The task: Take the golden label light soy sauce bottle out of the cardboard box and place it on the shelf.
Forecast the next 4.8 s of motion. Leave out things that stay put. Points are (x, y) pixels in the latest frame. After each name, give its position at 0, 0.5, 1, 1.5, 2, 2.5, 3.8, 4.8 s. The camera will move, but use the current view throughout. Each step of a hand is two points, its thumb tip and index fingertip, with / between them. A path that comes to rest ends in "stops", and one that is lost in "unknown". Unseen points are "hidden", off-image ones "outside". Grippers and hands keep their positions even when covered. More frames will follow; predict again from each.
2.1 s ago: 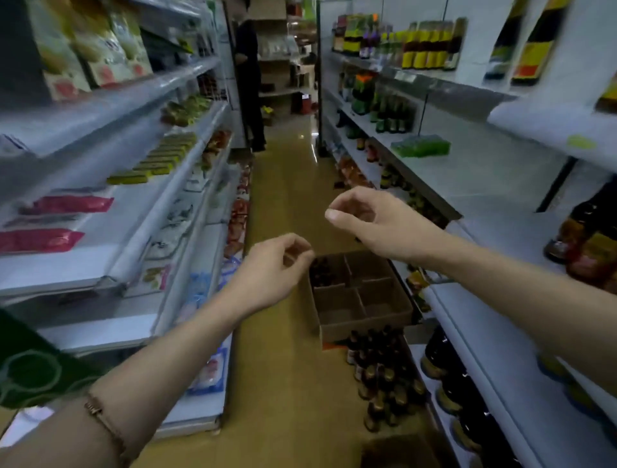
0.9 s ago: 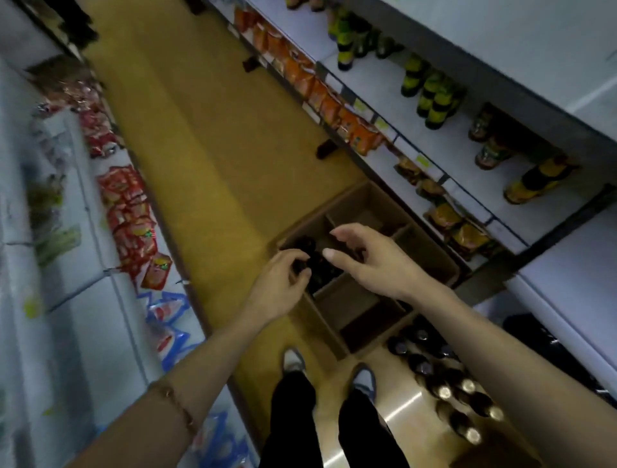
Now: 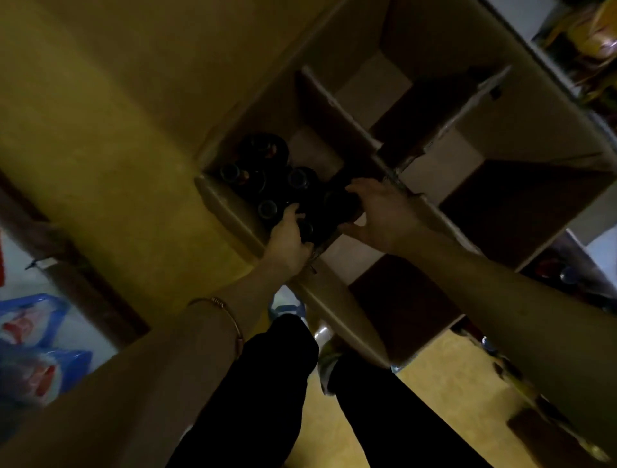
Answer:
dark soy sauce bottle with red and white label: (308, 228) (315, 223) (316, 221) (303, 236) (339, 240) hidden hidden hidden
dark soy sauce bottle with red and white label: (339, 204) (334, 197) (338, 191) (339, 206) (582, 230) hidden hidden hidden
left hand: (311, 241)/(298, 202) (320, 228)/(315, 205) (321, 231)/(310, 201) (322, 239)/(312, 214) (395, 254)/(393, 205) unknown
right hand: (337, 223)/(346, 183) (324, 212)/(324, 174) (322, 201)/(325, 172) (320, 214)/(327, 178) (585, 159)/(574, 165) unknown

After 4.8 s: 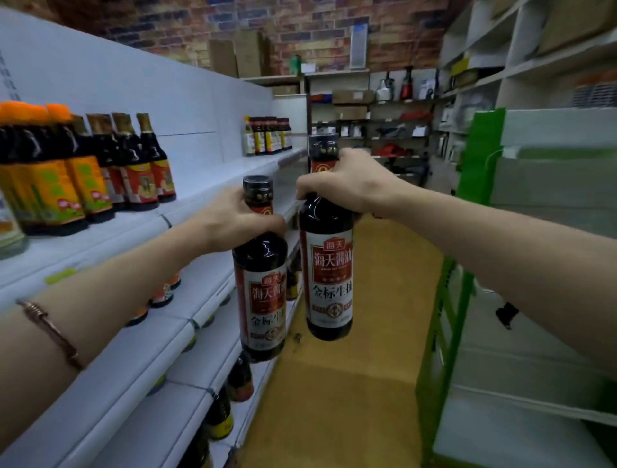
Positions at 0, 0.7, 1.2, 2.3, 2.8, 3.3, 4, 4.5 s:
dark soy sauce bottle with red and white label: (261, 278) (316, 197) (271, 170) (182, 152) (160, 157) (160, 155) (147, 156) (141, 157)
dark soy sauce bottle with red and white label: (327, 249) (348, 176) (297, 156) (198, 148) (183, 152) (179, 151) (167, 153) (161, 155)
left hand: (294, 224)/(280, 217) (330, 169)/(322, 168) (281, 145)/(275, 145) (183, 127)/(179, 132) (154, 122)/(142, 132) (169, 156)/(142, 134) (155, 157)/(127, 136) (149, 159)/(121, 141)
right hand: (292, 184)/(307, 195) (331, 145)/(334, 150) (282, 131)/(287, 134) (181, 125)/(184, 127) (163, 125)/(175, 135) (171, 129)/(162, 137) (159, 132)/(151, 138) (158, 146)/(145, 135)

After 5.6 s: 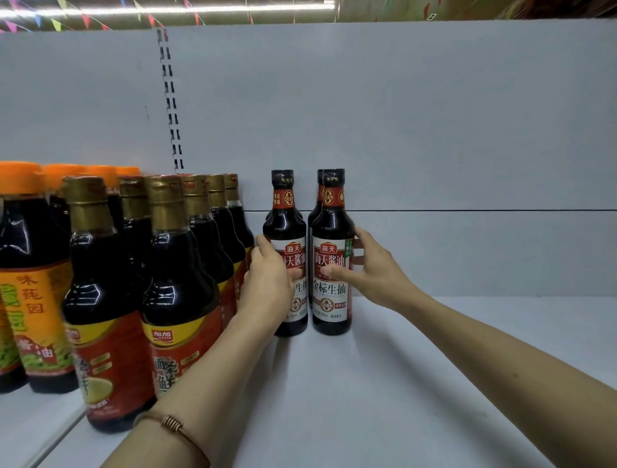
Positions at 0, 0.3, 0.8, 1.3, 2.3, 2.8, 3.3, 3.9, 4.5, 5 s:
left hand: (296, 271)/(264, 235) (294, 269)/(249, 232) (323, 324)/(312, 284) outside unknown
right hand: (323, 266)/(340, 225) (321, 270)/(335, 231) (330, 300)/(338, 270) outside unknown

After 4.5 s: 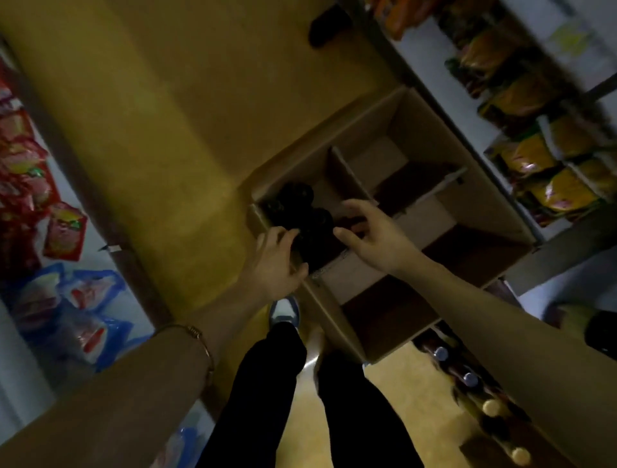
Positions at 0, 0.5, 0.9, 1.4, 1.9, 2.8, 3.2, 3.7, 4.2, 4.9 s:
dark soy sauce bottle with red and white label: (299, 241) (300, 236) (309, 254) (322, 242) (315, 243) hidden hidden hidden hidden hidden
dark soy sauce bottle with red and white label: (319, 225) (320, 221) (320, 218) (333, 210) (351, 224) hidden hidden hidden hidden hidden
left hand: (307, 261)/(296, 226) (298, 241)/(295, 224) (310, 259)/(320, 244) (324, 247)/(324, 230) (329, 253)/(330, 241) unknown
right hand: (335, 227)/(340, 199) (315, 235)/(323, 209) (309, 229)/(315, 209) (318, 211)/(326, 203) (336, 221)/(341, 217) unknown

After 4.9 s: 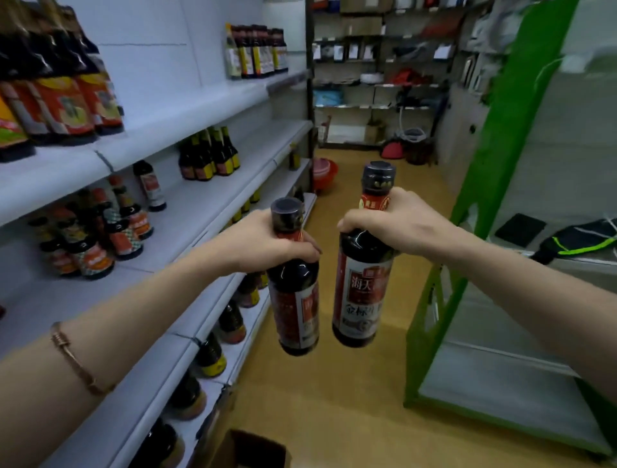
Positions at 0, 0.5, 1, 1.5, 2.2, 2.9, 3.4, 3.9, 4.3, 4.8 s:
dark soy sauce bottle with red and white label: (294, 285) (320, 161) (274, 132) (244, 88) (194, 47) (126, 64) (111, 66) (116, 62) (110, 64) (107, 63)
dark soy sauce bottle with red and white label: (365, 264) (356, 150) (294, 130) (261, 85) (205, 47) (152, 66) (133, 66) stops
left hand: (322, 255)/(324, 250) (327, 143)/(324, 144) (278, 121)/(274, 127) (248, 69)/(242, 77) (190, 12)/(175, 22) (109, 31)/(96, 42) (96, 34)/(66, 33) (115, 69)/(66, 35) (109, 75)/(66, 48) (108, 80)/(67, 59)
right hand: (334, 218)/(349, 229) (335, 115)/(346, 127) (274, 102)/(282, 111) (242, 52)/(248, 62) (180, 4)/(186, 16) (122, 34)/(131, 48) (100, 21)/(104, 48) (120, 57)/(105, 45) (126, 60)/(113, 54) (128, 77)/(120, 65)

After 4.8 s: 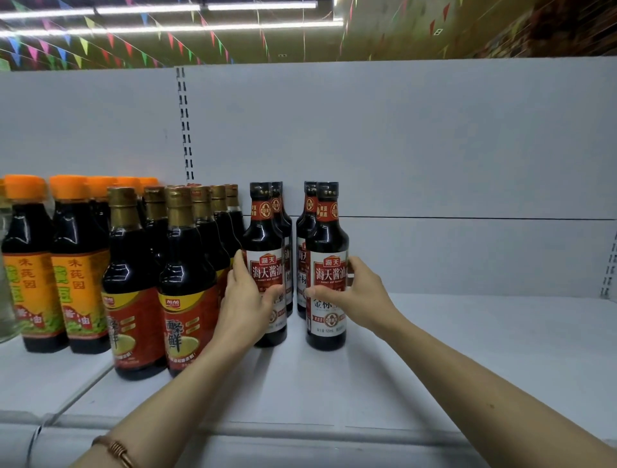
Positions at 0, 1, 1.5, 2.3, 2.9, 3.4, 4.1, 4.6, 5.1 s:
dark soy sauce bottle with red and white label: (265, 268) (266, 266) (266, 266) (284, 343) hidden hidden hidden hidden hidden
dark soy sauce bottle with red and white label: (327, 272) (316, 267) (313, 268) (339, 341) hidden hidden hidden hidden hidden
left hand: (281, 283)/(246, 248) (284, 281)/(252, 242) (283, 279)/(250, 245) outside unknown
right hand: (308, 290)/(327, 263) (298, 291)/(323, 259) (293, 289)/(324, 261) outside unknown

